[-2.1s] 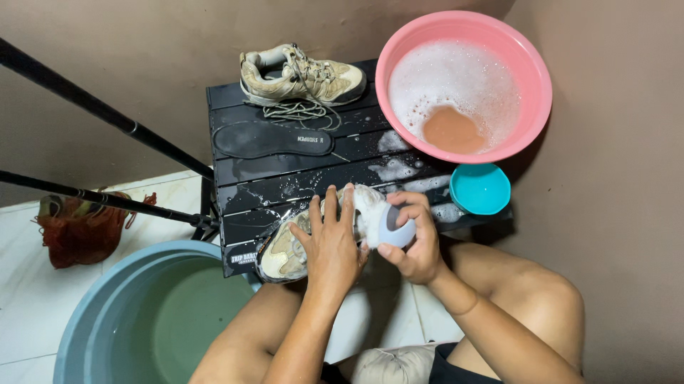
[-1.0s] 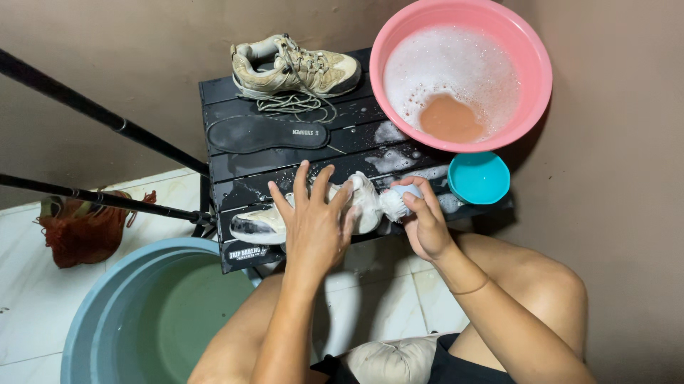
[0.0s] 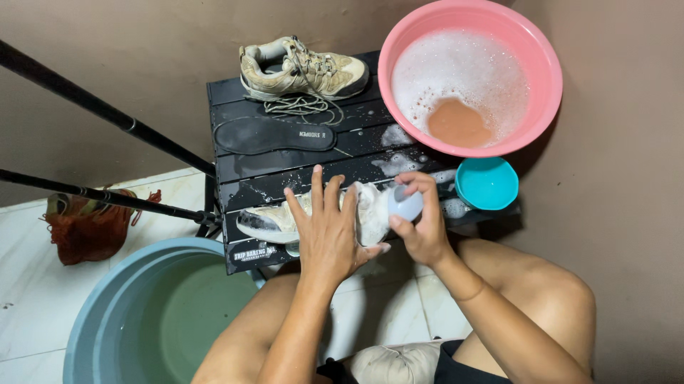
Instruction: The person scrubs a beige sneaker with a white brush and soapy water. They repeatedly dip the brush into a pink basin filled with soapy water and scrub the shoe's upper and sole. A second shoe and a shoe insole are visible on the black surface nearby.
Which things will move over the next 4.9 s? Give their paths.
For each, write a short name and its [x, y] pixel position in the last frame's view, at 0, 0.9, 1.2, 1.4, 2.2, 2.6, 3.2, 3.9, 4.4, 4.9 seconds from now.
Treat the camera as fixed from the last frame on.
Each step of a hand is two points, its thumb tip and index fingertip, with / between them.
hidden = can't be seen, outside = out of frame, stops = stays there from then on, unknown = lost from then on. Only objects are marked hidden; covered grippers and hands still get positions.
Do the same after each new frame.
white scrub brush: [403, 205] [398, 220] [400, 221] [406, 203] [405, 199] [397, 226] [400, 230] [409, 212] [409, 205] [410, 206]
right hand: [392, 216]/[409, 194] [385, 243]/[403, 211] [386, 243]/[403, 212] [393, 213]/[410, 191] [393, 207]/[413, 188] [384, 251]/[404, 215] [384, 255]/[408, 222] [395, 222]/[415, 201] [396, 212]/[418, 197] [397, 213]/[419, 197]

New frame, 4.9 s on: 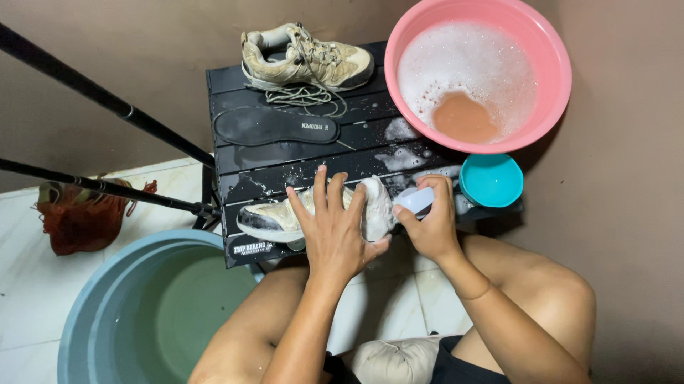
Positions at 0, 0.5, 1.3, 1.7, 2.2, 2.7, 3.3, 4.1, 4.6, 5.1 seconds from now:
white scrub brush: [413, 202] [408, 193] [405, 195] [404, 184] [410, 184] [405, 186] stops
right hand: [399, 208]/[422, 193] [393, 206]/[415, 183] [388, 210]/[411, 187] [390, 191]/[410, 171] [394, 193]/[417, 171] [386, 199]/[409, 173] [391, 199]/[414, 178] [384, 195]/[408, 173] [391, 193]/[413, 172] [388, 202]/[407, 177]

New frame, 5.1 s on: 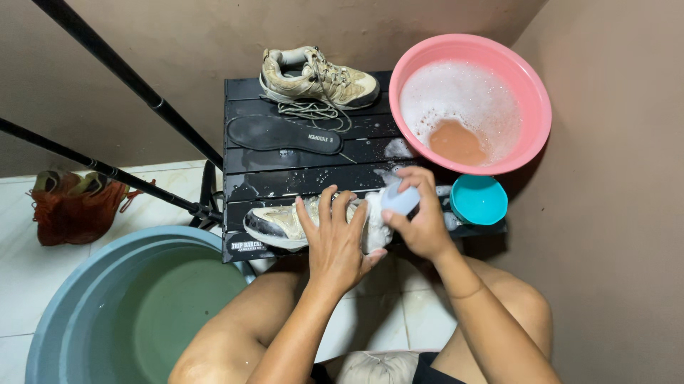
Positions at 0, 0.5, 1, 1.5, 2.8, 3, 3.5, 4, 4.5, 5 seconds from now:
soapy beige sneaker: [317, 222] [320, 222] [319, 224] [316, 210] stops
white scrub brush: [399, 201] [407, 202] [404, 195] [410, 199] [405, 208] [400, 225] [398, 232] [402, 219] stops
left hand: [377, 255]/[364, 205] [380, 255]/[366, 205] [380, 259]/[366, 207] [371, 250]/[362, 202] [372, 252]/[371, 193] [373, 251]/[373, 192] [368, 253]/[373, 193] [373, 250]/[372, 191] stops
right hand: [382, 212]/[402, 192] [398, 205]/[412, 190] [400, 195]/[410, 182] [407, 195]/[417, 183] [390, 213]/[411, 201] [382, 240]/[406, 219] [379, 248]/[400, 223] [387, 226]/[407, 210] stops

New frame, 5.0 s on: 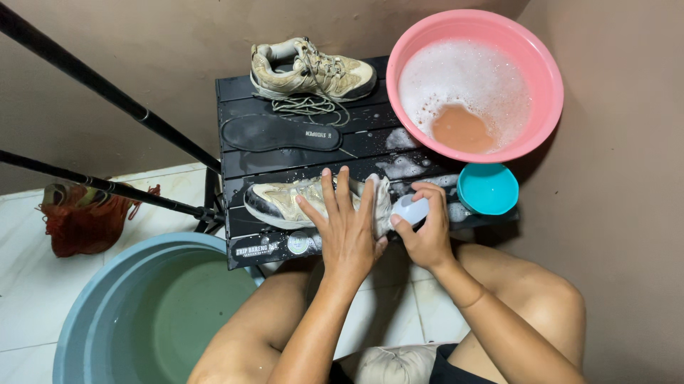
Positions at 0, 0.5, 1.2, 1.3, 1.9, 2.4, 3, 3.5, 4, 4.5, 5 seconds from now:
soapy beige sneaker: [317, 205] [317, 205] [333, 194] [335, 194] [340, 194] stops
white scrub brush: [408, 210] [407, 210] [413, 207] [416, 196] [389, 233] [450, 187] [478, 127] [430, 182] [392, 214] [383, 232] [381, 239]
left hand: [380, 243]/[370, 183] [378, 242]/[369, 188] [379, 248]/[381, 202] [379, 247]/[383, 205] [367, 249]/[348, 182] [336, 219]/[340, 204] [376, 257]/[347, 203] [376, 262]/[349, 201] [370, 256]/[351, 200] stops
right hand: [394, 217]/[416, 202] [392, 218]/[413, 200] [399, 218]/[417, 186] [404, 204]/[423, 177] [368, 258]/[389, 221] [438, 195]/[460, 168] [461, 140]/[488, 115] [409, 195]/[438, 164] [378, 224]/[398, 204] [366, 254]/[386, 227] [362, 267]/[381, 232]

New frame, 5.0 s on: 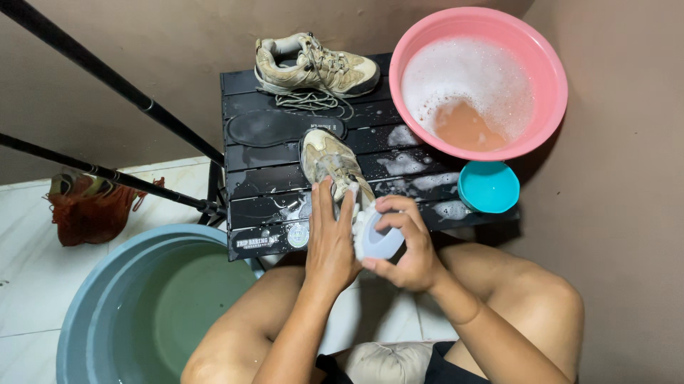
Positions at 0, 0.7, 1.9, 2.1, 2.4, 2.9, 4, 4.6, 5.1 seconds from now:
white scrub brush: [378, 235] [390, 207] [372, 223] [370, 219] [371, 223] [391, 213] [390, 236] [395, 226] [391, 236]
right hand: [359, 262]/[378, 228] [375, 218]/[396, 197] [353, 245]/[367, 201] [351, 241]/[367, 203] [352, 249]/[363, 208] [379, 225]/[399, 204] [375, 253]/[401, 232] [381, 241]/[406, 223] [374, 253]/[403, 232]

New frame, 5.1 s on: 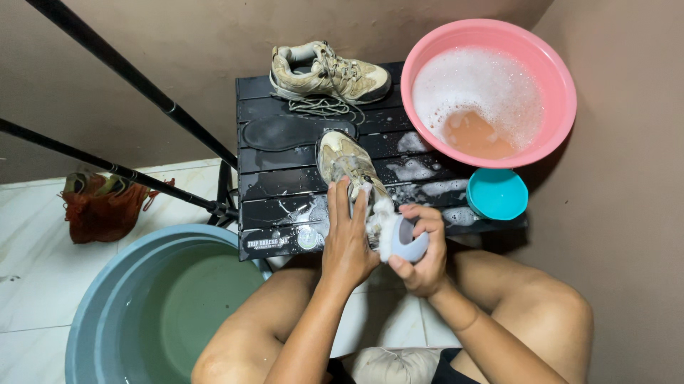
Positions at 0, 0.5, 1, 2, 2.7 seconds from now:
white scrub brush: [403, 239] [402, 242] [410, 218] [412, 213] [400, 244]
right hand: [385, 255]/[414, 236] [387, 261]/[412, 239] [398, 227]/[419, 212] [396, 220]/[420, 206] [381, 268]/[405, 241]

